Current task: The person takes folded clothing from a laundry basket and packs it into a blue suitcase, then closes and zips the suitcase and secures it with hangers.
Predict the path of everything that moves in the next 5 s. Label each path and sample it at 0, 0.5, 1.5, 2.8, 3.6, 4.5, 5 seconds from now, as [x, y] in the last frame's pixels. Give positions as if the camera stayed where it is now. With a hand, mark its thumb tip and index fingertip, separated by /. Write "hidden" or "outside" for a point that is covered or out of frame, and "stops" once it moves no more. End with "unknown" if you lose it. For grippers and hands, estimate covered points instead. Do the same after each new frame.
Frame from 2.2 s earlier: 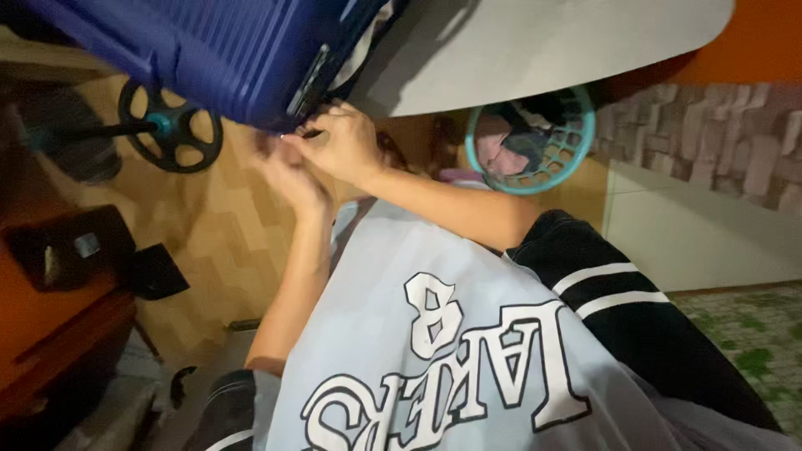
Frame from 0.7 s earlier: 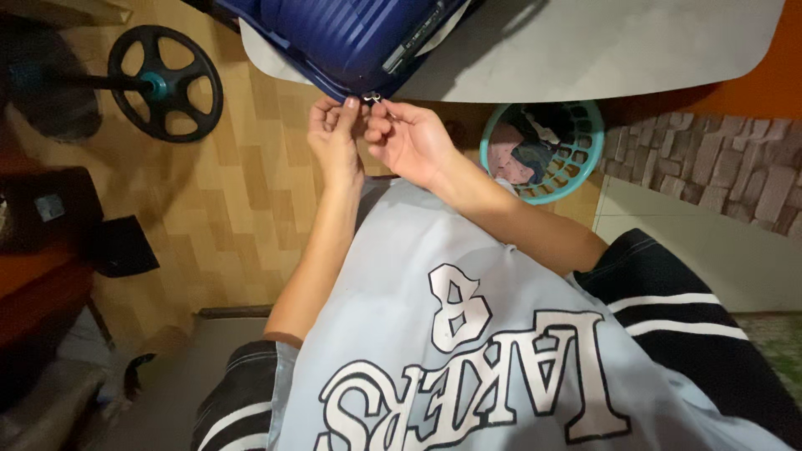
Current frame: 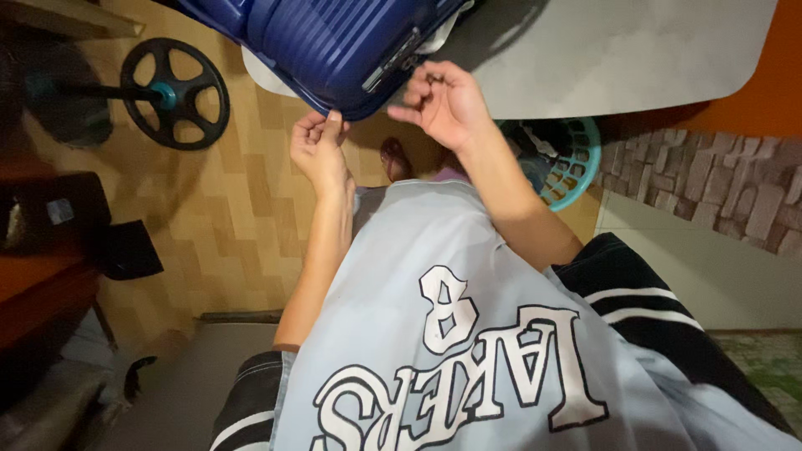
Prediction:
blue hard-shell suitcase: [326, 38] [291, 23] [299, 31] [273, 19] outside outside outside
left hand: [333, 114]/[323, 115] [334, 128]/[331, 134] [343, 108]/[350, 112] [324, 116]/[321, 122] [384, 48]/[396, 46] [404, 46]/[412, 47] [392, 53]/[406, 51]
right hand: [436, 57]/[432, 71] [402, 66]/[413, 56] [368, 106]/[375, 75] [450, 28]/[456, 24] [436, 33]/[462, 11] [415, 43]/[444, 10] [421, 29]/[442, 13]

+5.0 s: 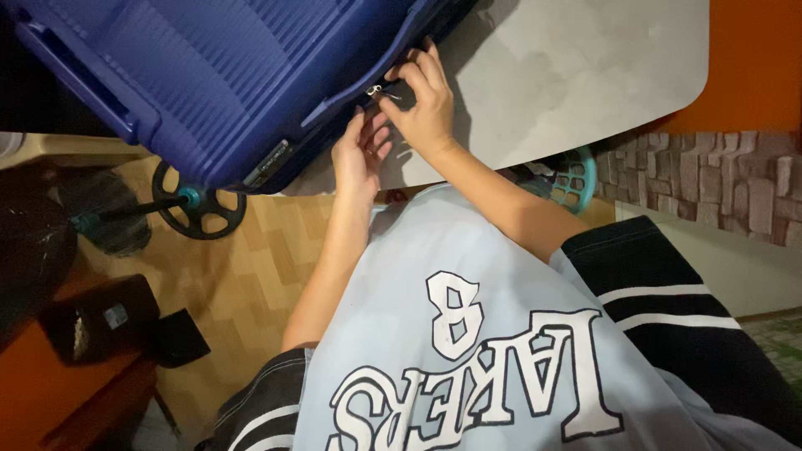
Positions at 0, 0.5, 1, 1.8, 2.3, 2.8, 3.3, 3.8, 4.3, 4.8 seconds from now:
blue hard-shell suitcase: [219, 63] [217, 70] [225, 62] [225, 54] [266, 42] [288, 29] [281, 49] [265, 20] [269, 28] [271, 19]
left hand: [359, 115]/[374, 110] [364, 111]/[370, 113] [364, 119]/[369, 123] [407, 99]/[405, 98] [417, 94]/[416, 90] [428, 123]/[426, 117] [451, 109]/[447, 107] [393, 135]/[390, 134] [399, 130]/[393, 125] [457, 108]/[456, 114]
right hand: [379, 94]/[396, 79] [380, 103]/[381, 93] [427, 80]/[432, 76] [432, 86]/[443, 81] [440, 87]/[452, 87] [515, 70]/[526, 69] [490, 93]/[501, 87] [448, 128]/[458, 130] [487, 105]/[498, 104] [495, 107]/[506, 101]

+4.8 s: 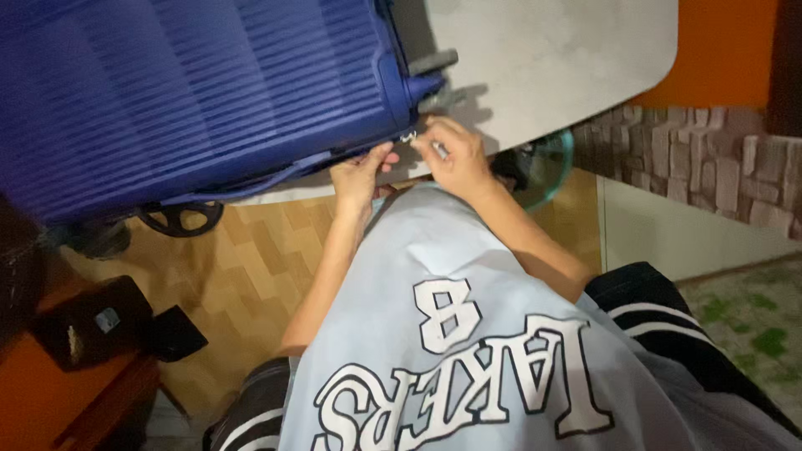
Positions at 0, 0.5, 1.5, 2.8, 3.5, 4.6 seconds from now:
blue hard-shell suitcase: [194, 88] [209, 105] [187, 110] [201, 54] [215, 84] [182, 74]
left hand: [389, 145]/[390, 150] [409, 146]/[411, 147] [404, 137]/[404, 140] [405, 136]/[407, 134] [400, 128]/[401, 129] [426, 84]/outside
right hand: [417, 144]/[427, 138] [442, 125]/[441, 117] [432, 103]/[435, 93] [406, 6]/outside [389, 15]/[384, 4] [410, 114]/[411, 96]

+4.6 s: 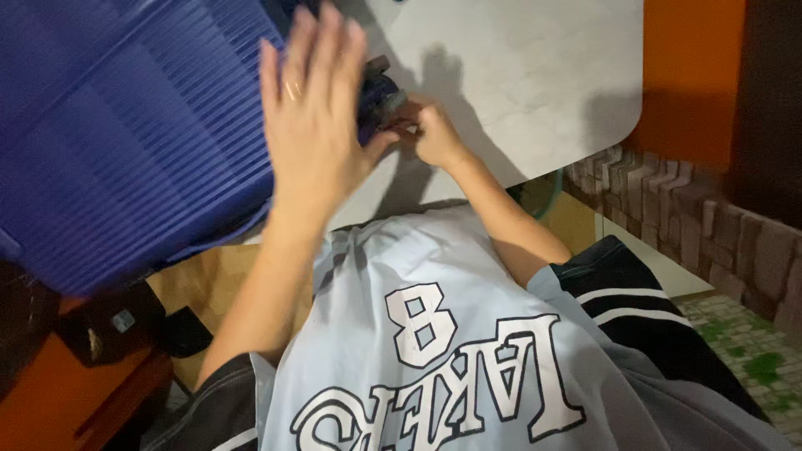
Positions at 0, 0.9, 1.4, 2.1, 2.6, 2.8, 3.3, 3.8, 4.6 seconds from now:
blue hard-shell suitcase: [150, 125] [131, 131] [145, 171] [241, 101] [178, 119] [166, 126] [168, 151] [147, 159] [9, 140]
left hand: [390, 129]/[372, 40] [384, 103]/[354, 28] [261, 215]/[211, 197] [25, 207]/[66, 166] outside/[4, 124] [6, 207]/[9, 177] [15, 241]/[45, 212] [73, 293]/[90, 262] [294, 217]/[292, 207]
right hand: [390, 136]/[391, 118] [396, 104]/[383, 94] [380, 126]/[395, 101] [295, 204]/[312, 175] [277, 199]/[307, 167] [283, 178]/[281, 164] [289, 166]/[294, 142] [269, 101]/[257, 94] [341, 58]/[343, 47]

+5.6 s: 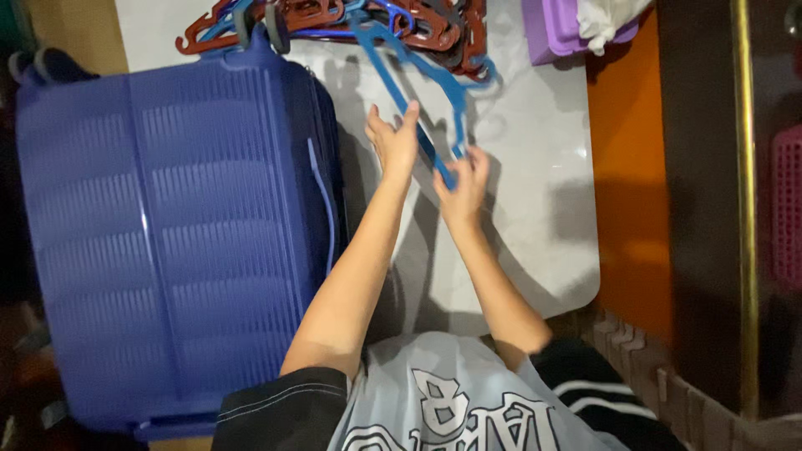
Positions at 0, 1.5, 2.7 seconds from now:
blue hard-shell suitcase: [175, 244] [175, 244] [228, 306]
blue plastic hanger: [426, 94] [335, 44] hidden
left hand: [414, 108]/[371, 109] [419, 81]/[379, 67] [352, 313]/[324, 272]
right hand: [438, 171]/[450, 165] [400, 135]/[400, 123] [368, 274]/[369, 254]

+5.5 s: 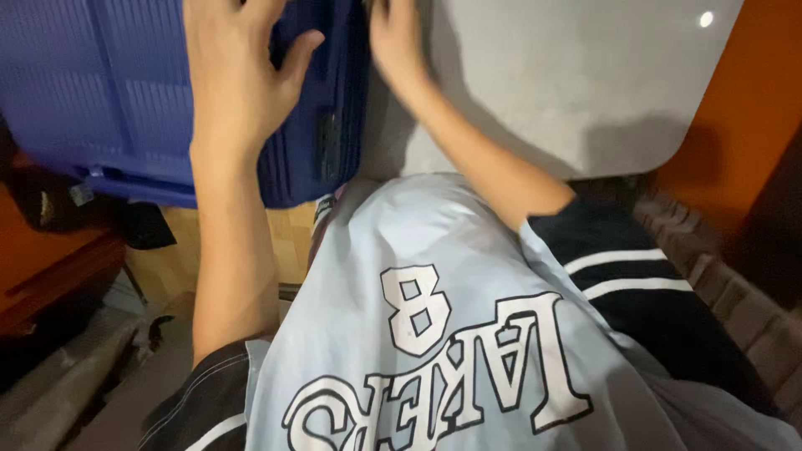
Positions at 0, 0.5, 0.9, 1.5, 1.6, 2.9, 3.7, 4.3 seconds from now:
blue hard-shell suitcase: [163, 69] [153, 156] [226, 147] [242, 120] [234, 114] [144, 30] [133, 41] [134, 57]
left hand: [313, 40]/outside [209, 226]/[200, 230] [210, 251]/[214, 251] [272, 162]/[283, 166] [270, 161]/[281, 164] [312, 77]/[296, 61] [322, 93]/[308, 88] [327, 72]/[296, 48]
right hand: outside [354, 159]/[361, 164] [351, 177]/[338, 175] [341, 158]/[333, 167] [343, 155]/[335, 165] outside outside outside

